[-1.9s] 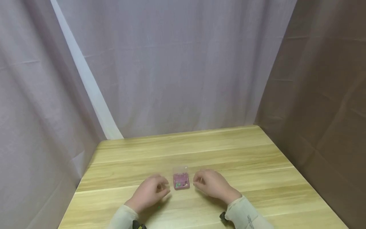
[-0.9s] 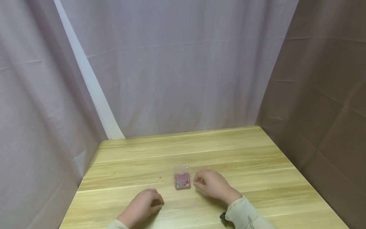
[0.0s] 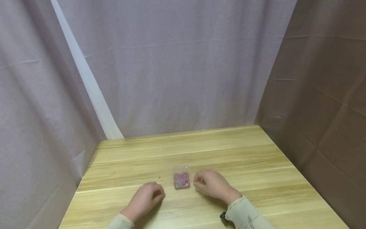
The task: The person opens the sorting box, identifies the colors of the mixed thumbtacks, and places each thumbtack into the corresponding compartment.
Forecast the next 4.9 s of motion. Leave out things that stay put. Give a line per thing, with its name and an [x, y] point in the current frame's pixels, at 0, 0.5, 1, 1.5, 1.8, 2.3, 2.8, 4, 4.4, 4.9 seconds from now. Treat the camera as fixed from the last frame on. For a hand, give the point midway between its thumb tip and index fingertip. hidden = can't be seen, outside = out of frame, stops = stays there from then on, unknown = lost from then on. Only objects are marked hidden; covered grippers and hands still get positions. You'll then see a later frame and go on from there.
green thumbtack: [164, 195] [169, 191] [175, 187] [179, 183] stops
white thumbtack: hidden hidden hidden hidden [195, 179] [195, 179] [195, 178] [190, 175] [185, 175] hidden
left hand: [171, 195] [180, 182] [184, 183] [176, 180] [166, 180] [160, 185] [158, 188] [159, 189] [161, 188] [162, 187]
right hand: [200, 183] [198, 183] [199, 183] [199, 182] [203, 177] [208, 174] [202, 178] [197, 175] [192, 176] [188, 176]

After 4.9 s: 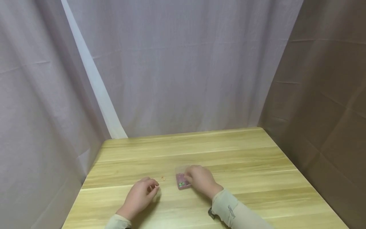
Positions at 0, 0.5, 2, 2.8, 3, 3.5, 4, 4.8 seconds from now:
purple thumbtack: hidden hidden [197, 177] [192, 174] [189, 174] stops
left hand: [165, 186] [165, 187] [162, 186] [162, 187] [162, 187] [162, 187] [162, 185] [170, 180]
right hand: [191, 176] [193, 175] [203, 177] [197, 174] [195, 174] [193, 175] [195, 174] [203, 175]

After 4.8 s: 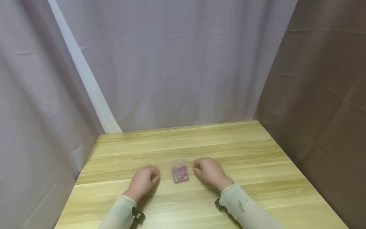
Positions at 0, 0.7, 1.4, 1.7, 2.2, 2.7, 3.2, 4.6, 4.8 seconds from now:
yellow thumbtack: [160, 174] [160, 173] [168, 171] [172, 171] [173, 171] [175, 171] stops
left hand: [166, 175] [167, 174] [170, 174] [178, 172] [181, 172] [182, 171] [177, 169] [165, 172] [165, 173]

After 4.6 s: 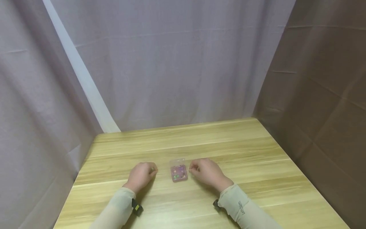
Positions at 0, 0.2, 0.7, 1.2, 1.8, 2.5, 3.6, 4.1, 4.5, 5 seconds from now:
orange-red thumbtack: [157, 170] [157, 171] [162, 172] [171, 171] [174, 170] hidden hidden hidden hidden hidden
left hand: [163, 172] [163, 172] [167, 172] [179, 171] [180, 171] [180, 172] [179, 157] [181, 161] [182, 164] [187, 172]

